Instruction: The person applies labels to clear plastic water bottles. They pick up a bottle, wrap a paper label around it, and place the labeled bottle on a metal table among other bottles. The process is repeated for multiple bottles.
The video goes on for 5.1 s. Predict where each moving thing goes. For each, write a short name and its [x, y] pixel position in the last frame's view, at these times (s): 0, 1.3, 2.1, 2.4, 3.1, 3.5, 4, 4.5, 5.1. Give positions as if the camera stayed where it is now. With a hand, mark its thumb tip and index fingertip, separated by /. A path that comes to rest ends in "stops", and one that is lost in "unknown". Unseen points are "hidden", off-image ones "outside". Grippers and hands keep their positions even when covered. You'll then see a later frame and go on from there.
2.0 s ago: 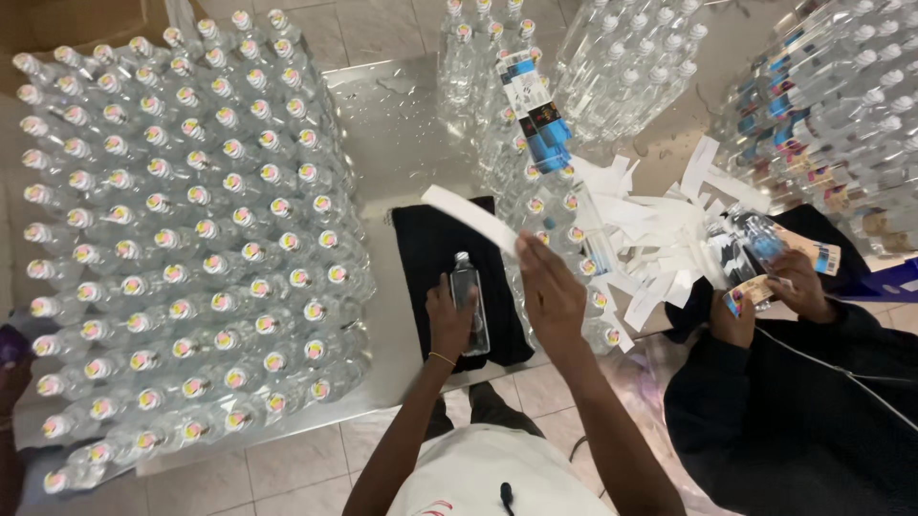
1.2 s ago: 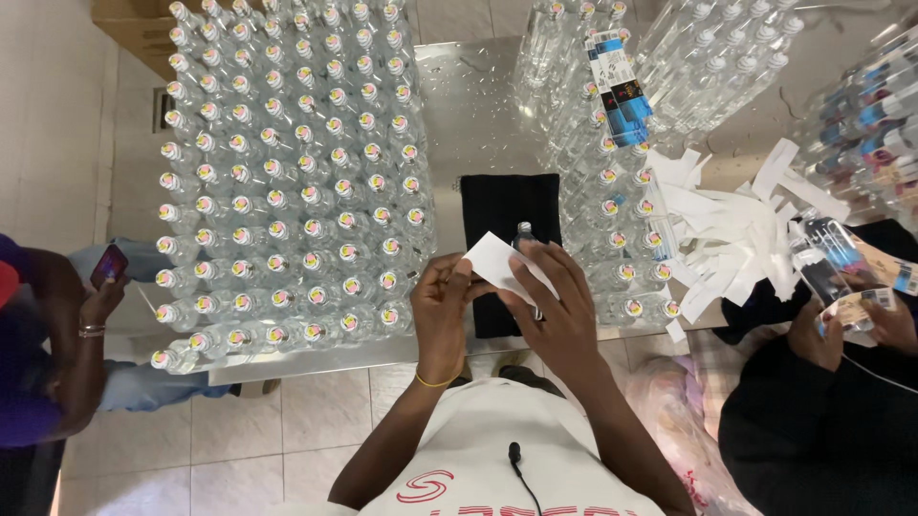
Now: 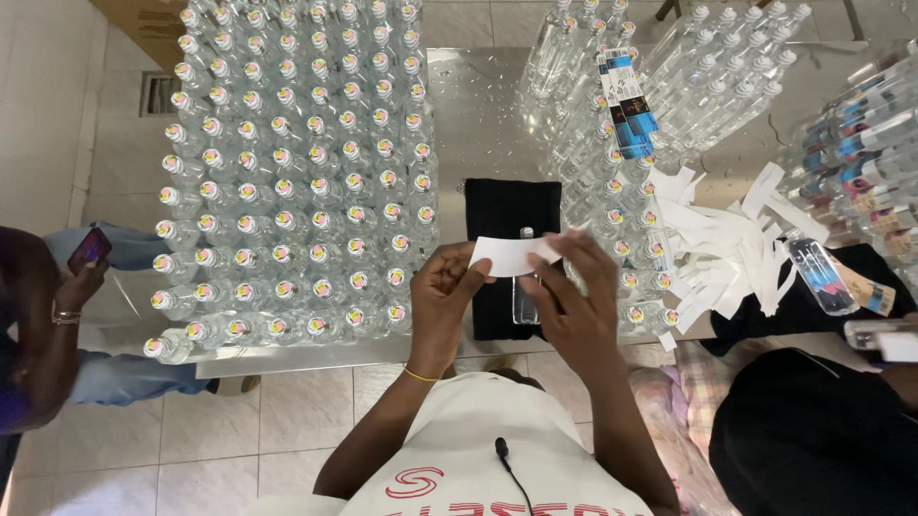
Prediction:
blue, black and white bottle label: [514, 255] [579, 269] [599, 254] [612, 272] [662, 266] [750, 271] [809, 301] [609, 232] [523, 288]
white label backing strip: hidden hidden hidden hidden hidden [668, 221] [754, 216] hidden hidden
left hand: [486, 263]/[481, 247] [573, 257]/[576, 249] [584, 232]/[581, 225] [621, 258]/[609, 217] [649, 262]/[664, 257] [633, 192]/[641, 201] [758, 206]/[724, 174] [578, 250]/[576, 250] [517, 285]/[513, 291]
right hand: [523, 280]/[531, 258] [589, 248]/[588, 247] [667, 282]/[670, 274] [638, 270]/[633, 256] [662, 275]/[654, 271] [773, 305]/[765, 301] [833, 329]/[821, 322] [645, 274]/[610, 245] [543, 294]/[541, 303]

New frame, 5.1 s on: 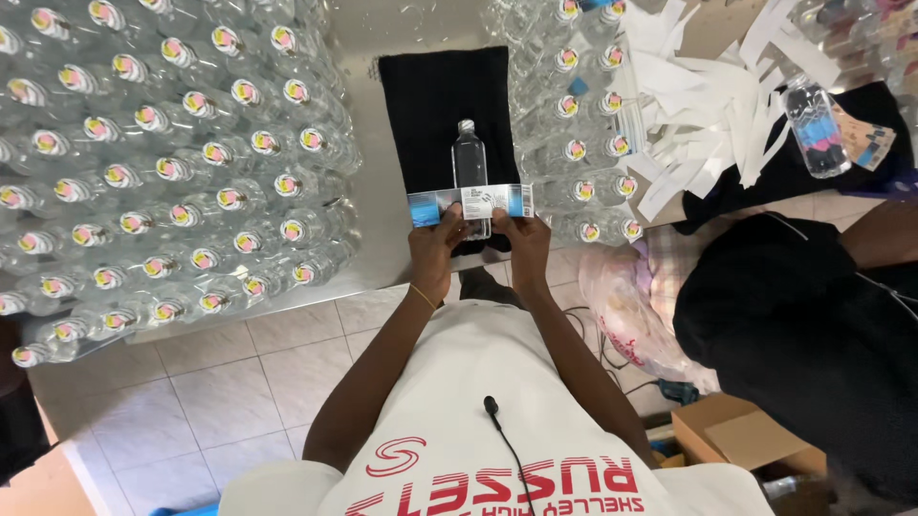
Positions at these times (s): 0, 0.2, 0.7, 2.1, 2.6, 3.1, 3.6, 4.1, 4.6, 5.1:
clear plastic water bottle: [470, 176] [470, 176] [470, 176] [445, 192] [447, 212] [487, 167] [451, 207] [355, 186] [343, 182] [343, 182]
blue, black and white bottle label: [470, 204] [471, 217] [468, 216] [469, 235] [472, 243] [458, 199] [441, 230] hidden hidden hidden
left hand: [461, 202]/[459, 208] [464, 214]/[452, 223] [464, 210]/[457, 218] [435, 199]/[423, 187] [469, 213]/[432, 179] [433, 239]/[415, 203] [465, 242]/[431, 202] [414, 256]/[387, 236] [433, 109]/[430, 92] outside
right hand: [495, 208]/[494, 216] [494, 219]/[496, 231] [487, 220]/[490, 232] [473, 259]/[500, 215] [458, 251]/[491, 202] [452, 213]/[467, 166] [431, 245]/[440, 189] [336, 206]/[349, 162] [507, 129]/[508, 95] outside

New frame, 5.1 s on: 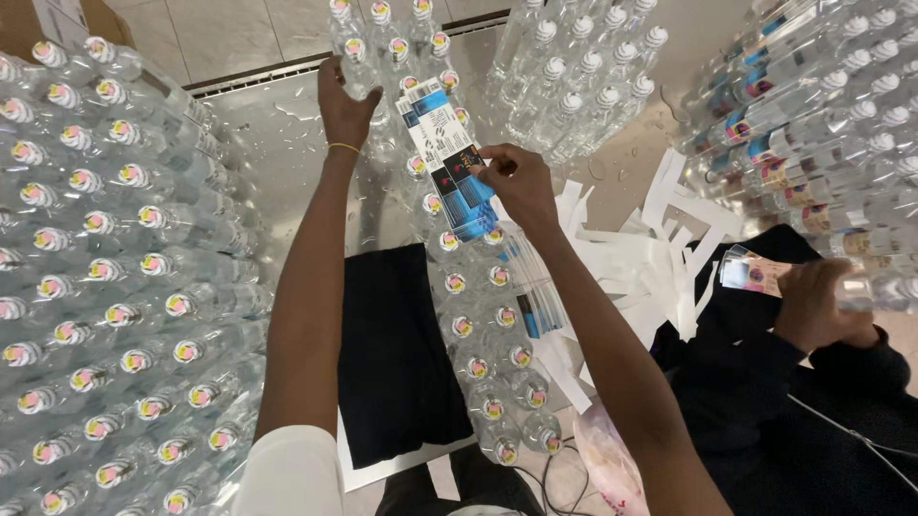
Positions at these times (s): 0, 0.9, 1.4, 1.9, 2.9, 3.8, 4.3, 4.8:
clear plastic water bottle: [361, 77] [397, 386] [390, 381] stops
blue, black and white bottle label: [449, 161] [388, 363] [323, 436] [262, 504] [311, 505] [399, 486] [450, 445] [546, 403]
left hand: [382, 86]/[344, 57] [409, 352]/[375, 330] [270, 418]/[277, 416] [260, 490]/[272, 494] [298, 496]/[309, 483] [377, 465]/[377, 434] [458, 500]/[446, 433] [539, 386]/[547, 380]
right hand: [476, 167]/[479, 158] [426, 399]/[428, 386] [349, 481]/[345, 491] outside outside/[294, 507] [414, 465]/[419, 443] [448, 443]/[454, 434] [555, 419]/[553, 411]

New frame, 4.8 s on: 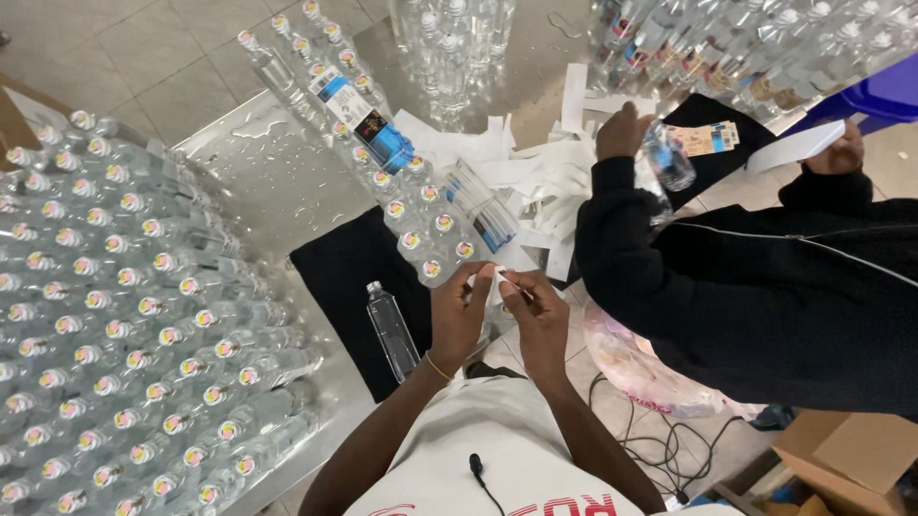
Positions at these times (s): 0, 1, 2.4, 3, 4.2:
clear plastic water bottle: [393, 333] [393, 333] [393, 333] [393, 333] [369, 345]
blue, black and white bottle label: [496, 278] [451, 264] [393, 351] [409, 357] [403, 365]
left hand: [488, 268]/[496, 264] [433, 320]/[424, 281] [380, 379]/[404, 367] [393, 365]/[393, 369] [364, 374]/[370, 371]
right hand: [503, 284]/[501, 280] [429, 304]/[425, 282] [412, 351]/[416, 349] [428, 352]/[438, 357] [411, 375]/[430, 345]

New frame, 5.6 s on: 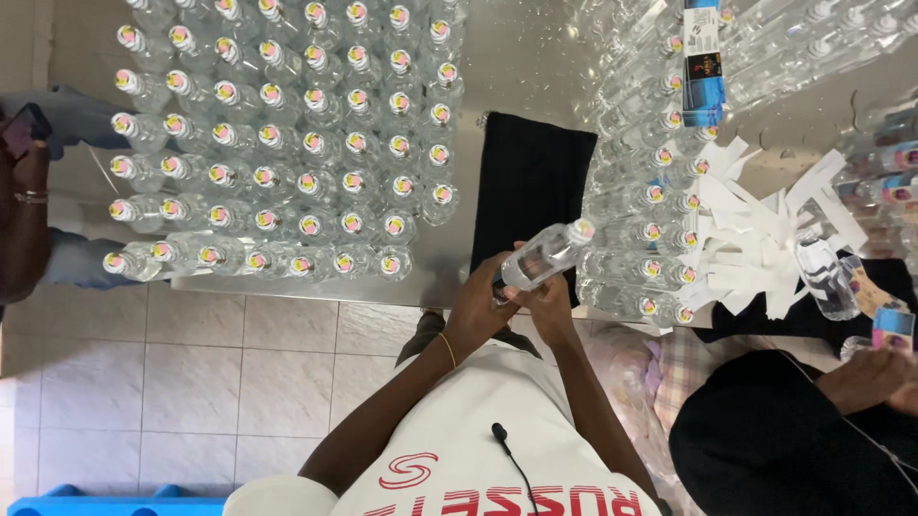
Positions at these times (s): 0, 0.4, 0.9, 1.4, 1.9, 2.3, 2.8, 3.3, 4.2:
clear plastic water bottle: [545, 257] [456, 255] [408, 227] stops
clear plastic water bottle: hidden hidden hidden outside outside outside [527, 240] [538, 240] [538, 240]
blue, black and white bottle label: hidden hidden hidden hidden [681, 62] [689, 60] [685, 101] [583, 217] [515, 227]
left hand: [527, 296]/[515, 250] [452, 307]/[436, 303] [478, 232]/[513, 226] [636, 175]/[629, 109] outside outside [544, 223]/[509, 220] [531, 198]/[544, 193] [469, 203]/[475, 185]
right hand: [499, 294]/[515, 255] [439, 273]/[468, 243] [475, 274]/[491, 230] [655, 196]/[610, 167] [691, 93]/[710, 78] [708, 86]/[718, 82] [705, 155]/[713, 152] [622, 271]/[623, 281] [547, 270]/[551, 250]

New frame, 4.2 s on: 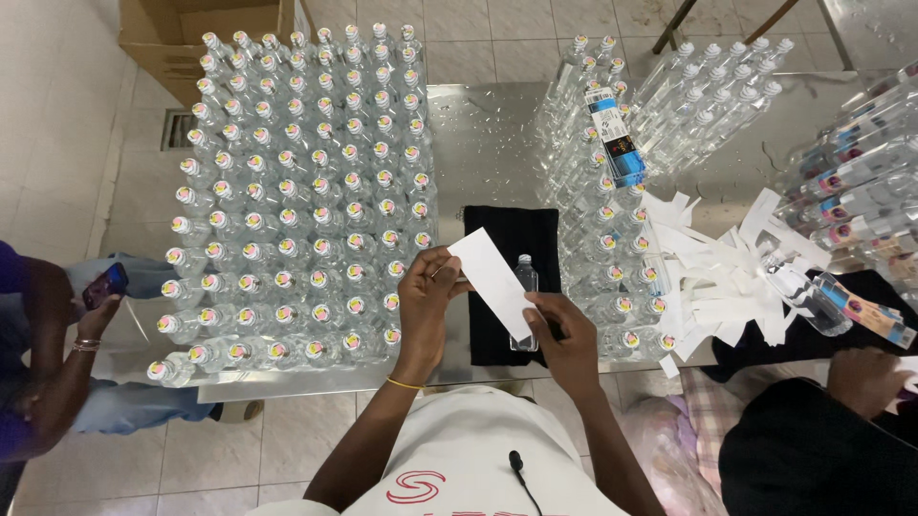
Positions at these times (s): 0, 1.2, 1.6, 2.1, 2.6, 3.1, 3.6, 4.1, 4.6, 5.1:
blue, black and white bottle label: [493, 281] [534, 299] [543, 304] [536, 313] [574, 294] [627, 300] [807, 333] [790, 312] [532, 256] [516, 314]
white label backing strip: hidden hidden hidden hidden hidden hidden [721, 242] [763, 235] hidden hidden
left hand: [451, 265]/[454, 251] [515, 291]/[520, 278] [520, 294]/[524, 283] [538, 292]/[531, 259] [543, 300]/[562, 287] [620, 295]/[629, 282] [690, 214]/[689, 210] [733, 269]/[735, 288] [515, 277]/[506, 255] [497, 313]/[499, 320]
right hand: [530, 313]/[529, 295] [525, 291]/[527, 275] [567, 286]/[563, 282] [574, 311]/[572, 297] [598, 304]/[591, 301] [627, 308]/[623, 303] [831, 392]/[828, 383] [811, 339]/[802, 336] [571, 317]/[558, 305] [539, 324]/[540, 329]

